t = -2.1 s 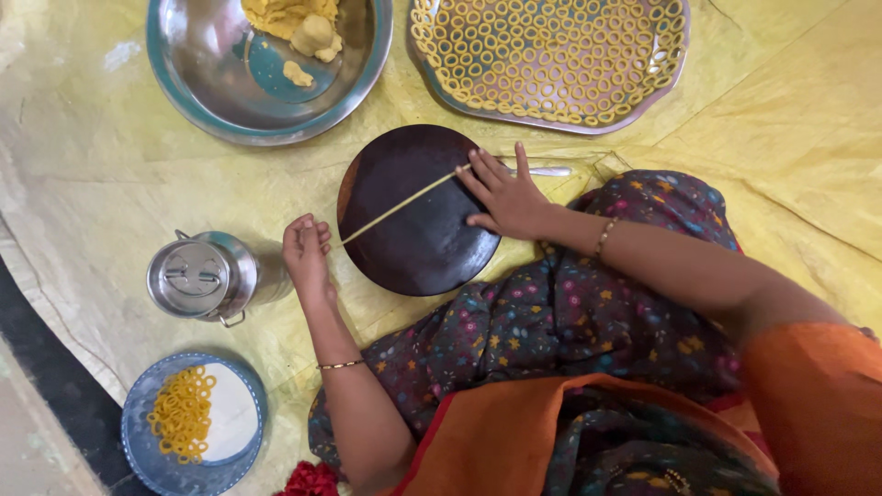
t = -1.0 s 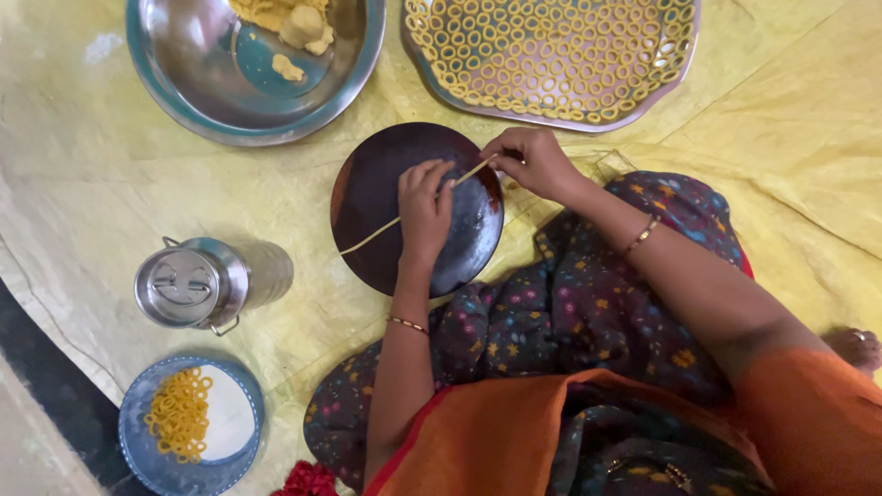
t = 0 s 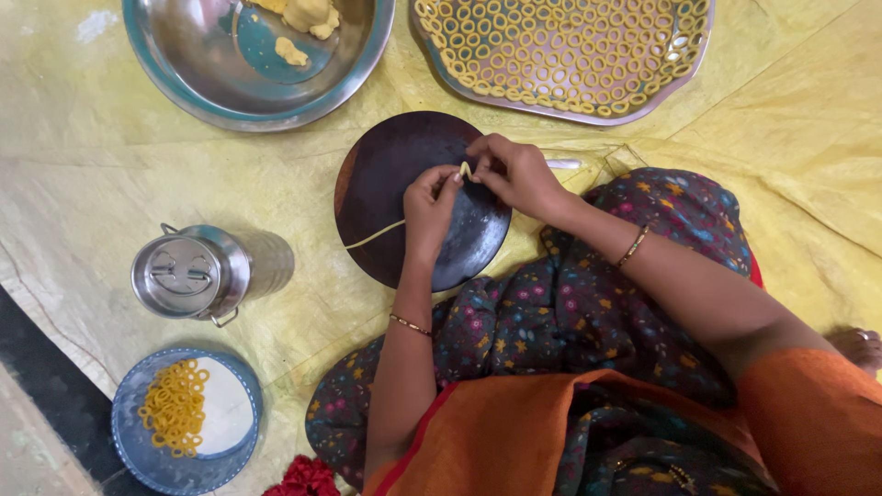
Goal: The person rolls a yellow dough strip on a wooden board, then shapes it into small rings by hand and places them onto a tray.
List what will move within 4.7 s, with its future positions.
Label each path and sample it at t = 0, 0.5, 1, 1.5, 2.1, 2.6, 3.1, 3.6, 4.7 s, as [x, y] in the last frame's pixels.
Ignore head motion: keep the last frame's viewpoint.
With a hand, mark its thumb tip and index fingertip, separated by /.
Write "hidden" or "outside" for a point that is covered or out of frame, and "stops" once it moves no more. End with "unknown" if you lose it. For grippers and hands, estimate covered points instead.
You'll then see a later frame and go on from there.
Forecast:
long yellow dough strip: [401, 223] [398, 224] [393, 229] [390, 229] [381, 238] stops
right hand: [480, 175]/[475, 152] [472, 172]/[477, 149] [470, 188]/[457, 172] [472, 190]/[468, 180] [471, 182]/[463, 157] [470, 184]/[461, 157] [470, 179]/[460, 140] [469, 180]/[456, 147] [474, 169]/[464, 147]

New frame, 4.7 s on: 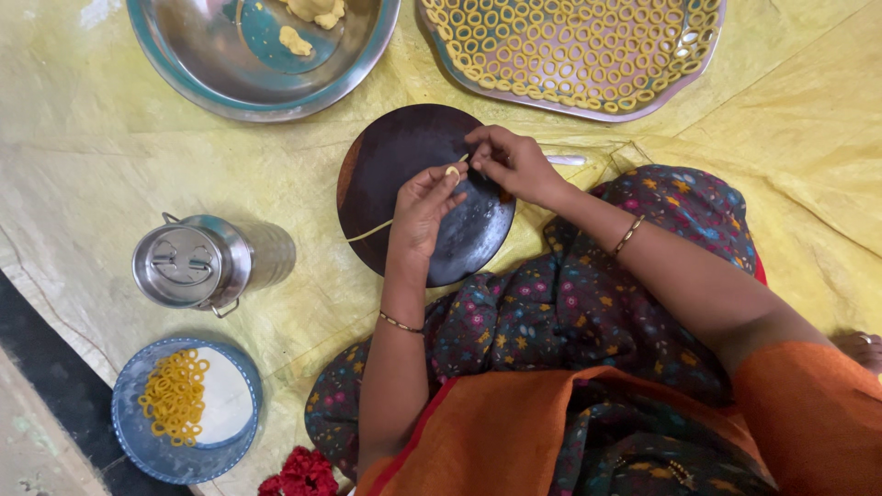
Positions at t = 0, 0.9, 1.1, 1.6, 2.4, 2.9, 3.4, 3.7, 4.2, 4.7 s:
steel tray of dough rings: [569, 36] [569, 36] [569, 36] [565, 32] [562, 28] [553, 31] [547, 39] stops
small yellow dough ring: [452, 172] [439, 166] [428, 163] [431, 167] [431, 164] [429, 167] [429, 170] [428, 172] [428, 169] [436, 162]
left hand: [452, 179]/[457, 171] [436, 171]/[442, 163] [427, 173]/[429, 163] [430, 169]/[432, 165] [422, 170]/[430, 162] [417, 167]/[427, 167] [406, 164]/[426, 169] [418, 167]/[428, 173] [417, 163]/[430, 170] [435, 168]/[440, 163]
right hand: [479, 163]/[470, 141] [481, 164]/[474, 145] [542, 121]/[544, 108] [628, 126]/[627, 107] [605, 117]/[604, 113] [563, 128]/[567, 123] [532, 141]/[537, 138] [526, 143]/[535, 137] [477, 171]/[483, 161] [473, 168]/[477, 161]

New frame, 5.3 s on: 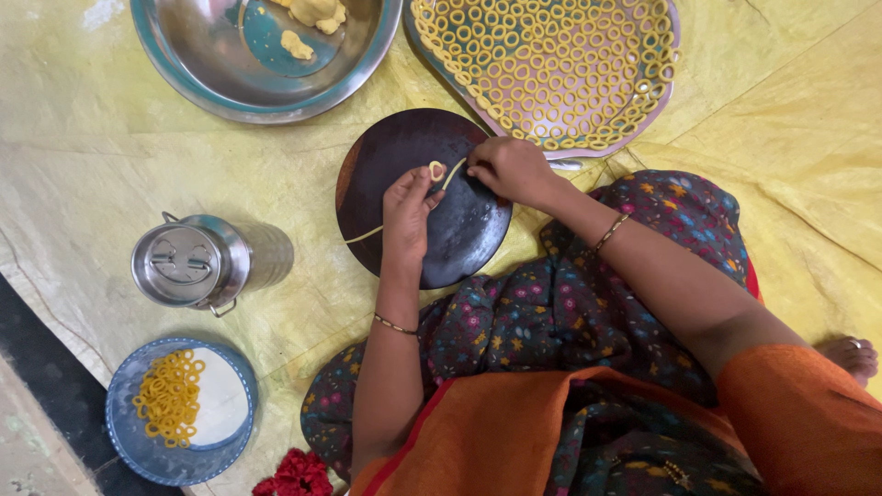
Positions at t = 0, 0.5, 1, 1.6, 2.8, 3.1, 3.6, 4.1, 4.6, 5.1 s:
small yellow dough ring: [436, 171] [432, 176] [435, 168] [464, 179] [505, 120] [502, 120] [502, 122] [502, 124] hidden hidden
left hand: [425, 171]/[436, 171] [416, 166]/[433, 176] [434, 172]/[441, 170] [462, 186]/[460, 175] [449, 183]/[444, 171] [424, 170]/[424, 164] [410, 170]/[410, 163] [410, 170]/[411, 164] [387, 165]/[389, 159] [440, 191]/[437, 174]
right hand: [471, 174]/[475, 167] [467, 179]/[469, 172] [468, 177]/[469, 171] [465, 166]/[464, 176] [509, 119]/[506, 114] [498, 123]/[502, 117] [504, 119]/[500, 117] [508, 117]/[502, 114] [464, 166]/[462, 160] [468, 165]/[465, 158]

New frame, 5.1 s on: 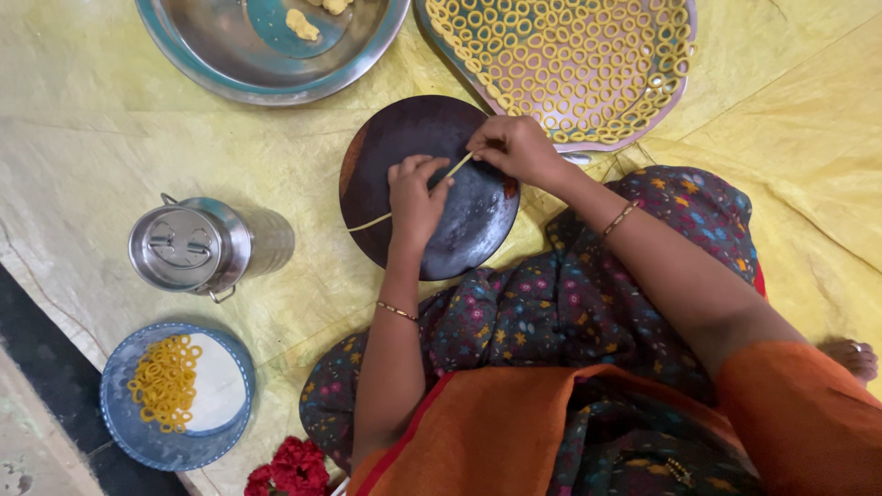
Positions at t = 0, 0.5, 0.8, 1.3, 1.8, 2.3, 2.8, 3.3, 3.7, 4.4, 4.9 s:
long yellow dough strip: [390, 215] [427, 185] [426, 176] [391, 216] [388, 217] [380, 222] [426, 188] [385, 216] stops
left hand: [447, 180]/[445, 162] [448, 171]/[446, 172] [443, 163]/[449, 164] [450, 164]/[452, 162] [452, 169]/[456, 166] [448, 172]/[453, 173] [450, 179]/[441, 164] [459, 172]/[461, 163] [458, 173]/[459, 173] [455, 172]/[461, 173] [449, 171]/[453, 163]
right hand: [477, 153]/[474, 147] [488, 138]/[485, 130] [486, 136]/[484, 130] [461, 170]/[456, 152] [461, 167]/[464, 146] [464, 176]/[455, 165] [469, 164]/[467, 157] [464, 170]/[455, 151] [467, 165]/[458, 142] [462, 165]/[453, 144] [468, 152]/[458, 125]

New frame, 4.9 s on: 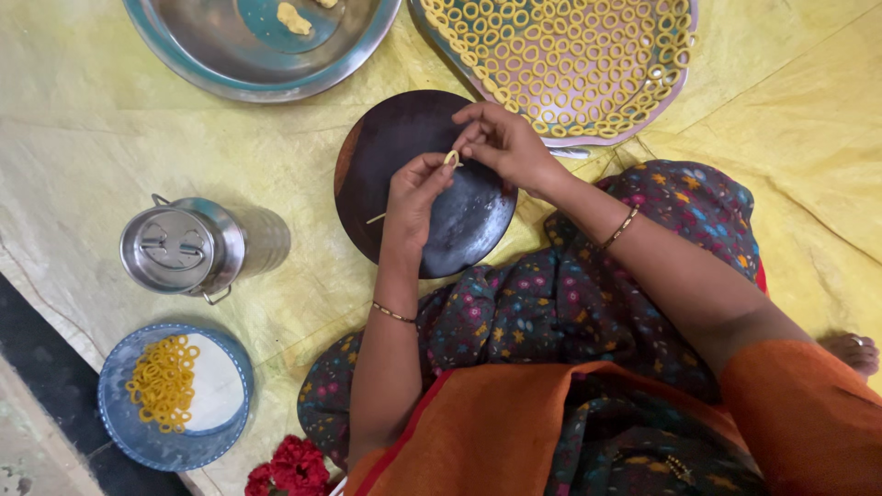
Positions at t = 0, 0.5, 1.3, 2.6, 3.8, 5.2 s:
small yellow dough ring: [451, 160] [446, 156] [437, 147] [432, 157] [444, 161] [444, 157]
left hand: [448, 168]/[452, 160] [451, 170]/[449, 156] [440, 162]/[439, 146] [423, 152]/[432, 154] [439, 163]/[447, 155] [434, 157]/[443, 160]
right hand: [468, 149]/[457, 121] [473, 146]/[456, 117] [474, 148]/[461, 99] [465, 152]/[453, 120] [458, 162]/[444, 152] [458, 163]/[448, 141]

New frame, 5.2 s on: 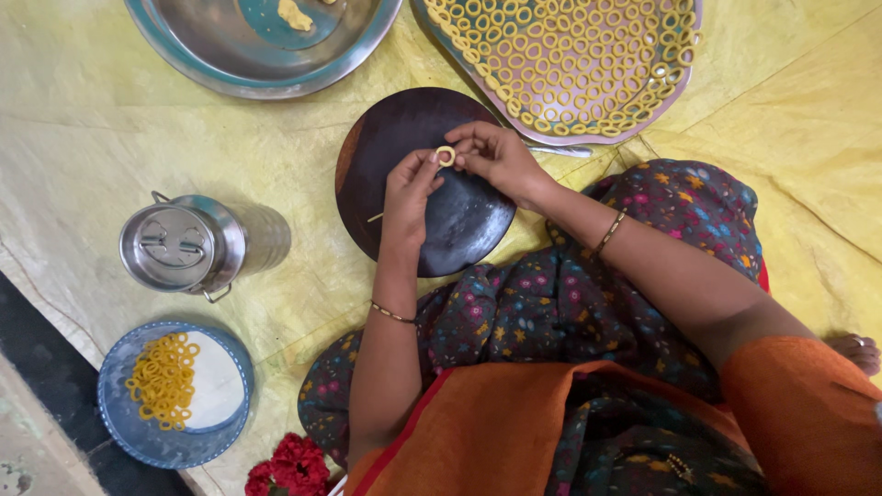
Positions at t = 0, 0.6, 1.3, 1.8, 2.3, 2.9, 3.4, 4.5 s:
long yellow dough strip: [380, 215] [380, 215] [380, 215] [380, 215] [380, 215] [423, 196] [438, 176] [425, 183]
small yellow dough ring: [445, 156] [455, 152] [526, 115] [524, 116] [530, 117] [540, 126] stops
left hand: [435, 155]/[444, 158] [445, 159]/[449, 150] [434, 158]/[433, 146] [416, 148]/[415, 139] [411, 149]/[410, 140] [383, 142]/[383, 134] [439, 182]/[435, 165] [432, 158]/[435, 154]
right hand: [459, 161]/[449, 140] [464, 157]/[456, 139] [531, 116]/[525, 109] [516, 123]/[521, 115] [515, 119]/[522, 108] [460, 164]/[462, 158] [465, 159]/[463, 147] [462, 160]/[457, 152]

